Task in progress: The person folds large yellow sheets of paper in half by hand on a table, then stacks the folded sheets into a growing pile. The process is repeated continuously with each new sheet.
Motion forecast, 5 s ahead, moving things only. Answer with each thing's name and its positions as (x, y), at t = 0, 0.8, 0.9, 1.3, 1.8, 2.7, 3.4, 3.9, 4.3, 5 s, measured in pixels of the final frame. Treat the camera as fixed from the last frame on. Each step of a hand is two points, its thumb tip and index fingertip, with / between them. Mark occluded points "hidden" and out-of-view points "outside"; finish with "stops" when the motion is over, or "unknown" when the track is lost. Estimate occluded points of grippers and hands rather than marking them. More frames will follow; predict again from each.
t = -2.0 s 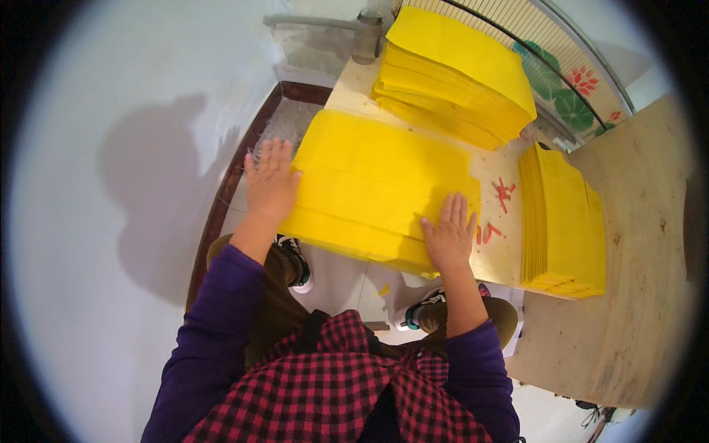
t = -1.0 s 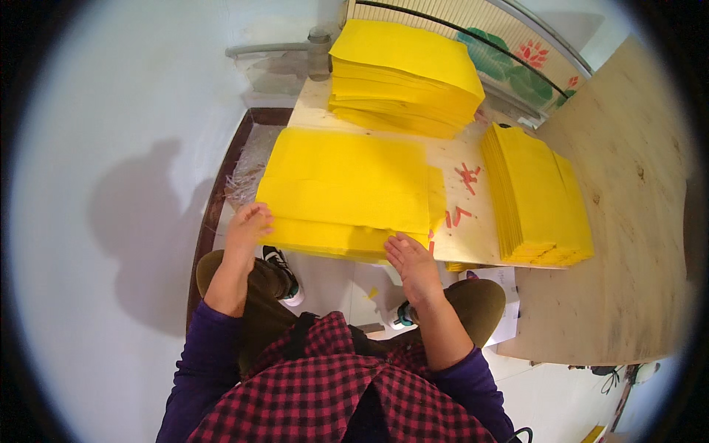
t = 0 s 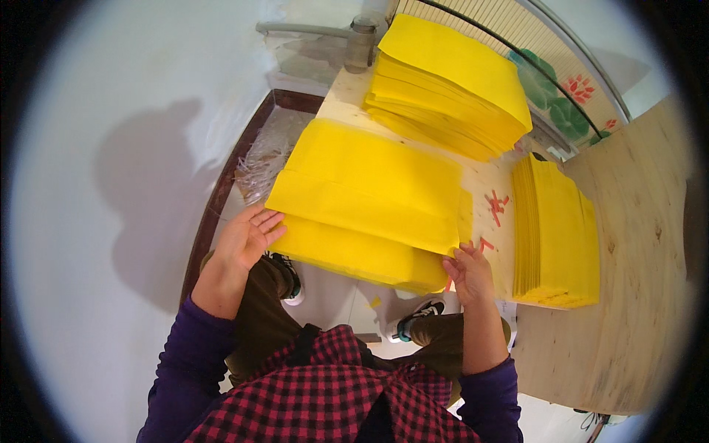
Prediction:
bundle of yellow paper sheets: (371, 190) (370, 197) (372, 197) (367, 193) (365, 192) (361, 207) (361, 212) stops
left hand: (258, 203)/(271, 204) (300, 151)/(301, 148) (307, 146)/(308, 143) (299, 150)/(304, 145) (299, 150)/(304, 143) (293, 170)/(295, 155) (289, 185)/(292, 178) (289, 185)/(291, 178) (289, 183)/(290, 175) (282, 183)/(289, 174)
right hand: (457, 250)/(459, 245) (456, 227)/(457, 223) (456, 215)/(457, 210) (449, 187)/(449, 186) (451, 187)/(451, 184) (446, 216)/(449, 215) (445, 221)/(449, 219) (452, 222)/(447, 219) (463, 215)/(457, 204) (458, 205)/(464, 191)

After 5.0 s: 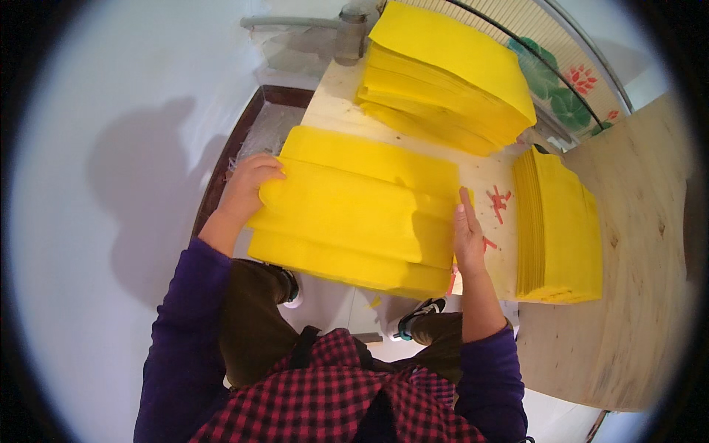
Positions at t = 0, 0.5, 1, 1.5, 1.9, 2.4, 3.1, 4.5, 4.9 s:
bundle of yellow paper sheets: (357, 215) (351, 215) (344, 212) (357, 212) (358, 214) (363, 216) (362, 214) (329, 206) (323, 205)
left hand: (272, 186)/(279, 178) (271, 182)/(279, 176) (277, 163)/(289, 148) (352, 202)/(351, 171) (350, 204)/(349, 174) (353, 206)/(348, 175) (314, 177)/(293, 144) (244, 157)/(231, 147) (241, 147)/(230, 136)
right hand: (459, 205)/(464, 189) (384, 216)/(404, 183) (381, 217)/(402, 185) (374, 216)/(396, 185) (357, 220)/(384, 189) (388, 214)/(417, 189) (409, 208)/(438, 185) (350, 186)/(354, 169) (348, 185)/(352, 170)

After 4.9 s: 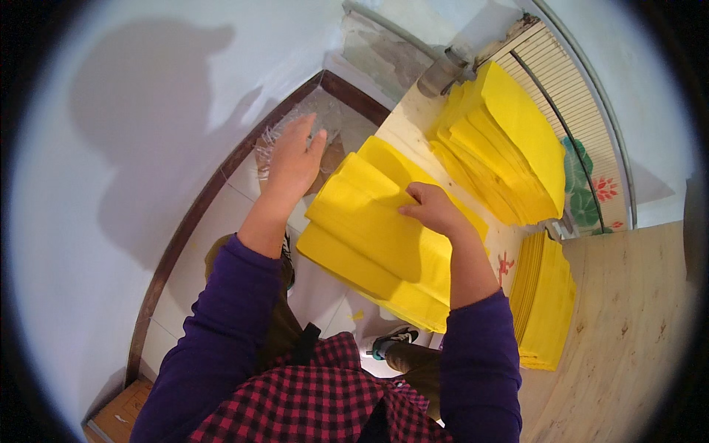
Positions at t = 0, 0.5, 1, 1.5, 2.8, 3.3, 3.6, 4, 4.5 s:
bundle of yellow paper sheets: (370, 219) (519, 190) (514, 212) (475, 249) (431, 314) (455, 351) (514, 358) (572, 354) (561, 332)
left hand: (323, 133)/(310, 114) (474, 205)/(480, 155) (477, 233)/(479, 217) (483, 231)/(480, 221) (420, 329)/(418, 318) (446, 296)/(448, 288) (520, 315)/(521, 304) (591, 324)/(592, 320) (573, 295)/(570, 282)
right hand: (403, 212)/(408, 199) (533, 218)/(540, 192) (486, 251)/(484, 235) (495, 252)/(487, 239) (447, 363)/(439, 347) (467, 394)/(466, 382) (497, 408)/(500, 397) (548, 402)/(550, 394) (553, 360)/(552, 356)

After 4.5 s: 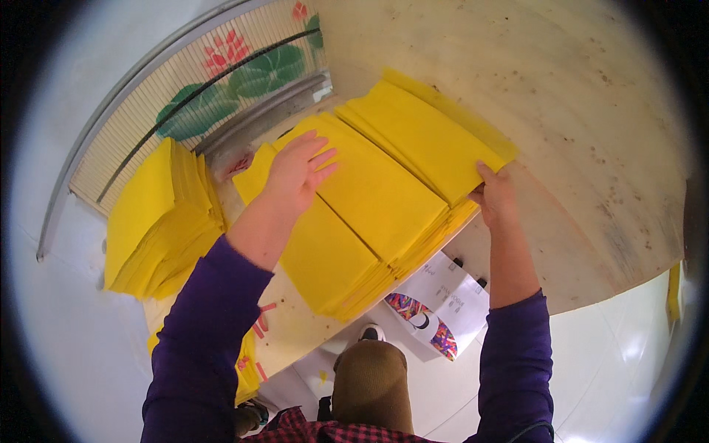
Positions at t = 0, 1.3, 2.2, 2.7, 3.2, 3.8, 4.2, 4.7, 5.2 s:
bundle of yellow paper sheets: (430, 135) (429, 133) (422, 138) (421, 140) (419, 137) (415, 138) (402, 140) stops
left hand: (316, 138)/(314, 132) (231, 226)/(238, 212) (232, 243)/(240, 234) (229, 251)/(239, 244) (223, 263)/(230, 255) (221, 279)/(228, 271) (196, 320)/(201, 311) (161, 405)/(164, 398) outside
right hand: (478, 162)/(475, 158) (490, 172)/(500, 153) (494, 170)/(488, 167) (496, 165)/(490, 167) (495, 163)/(492, 158) (492, 164)/(489, 160) (509, 171)/(510, 167) (368, 344)/(366, 345) outside/(300, 442)

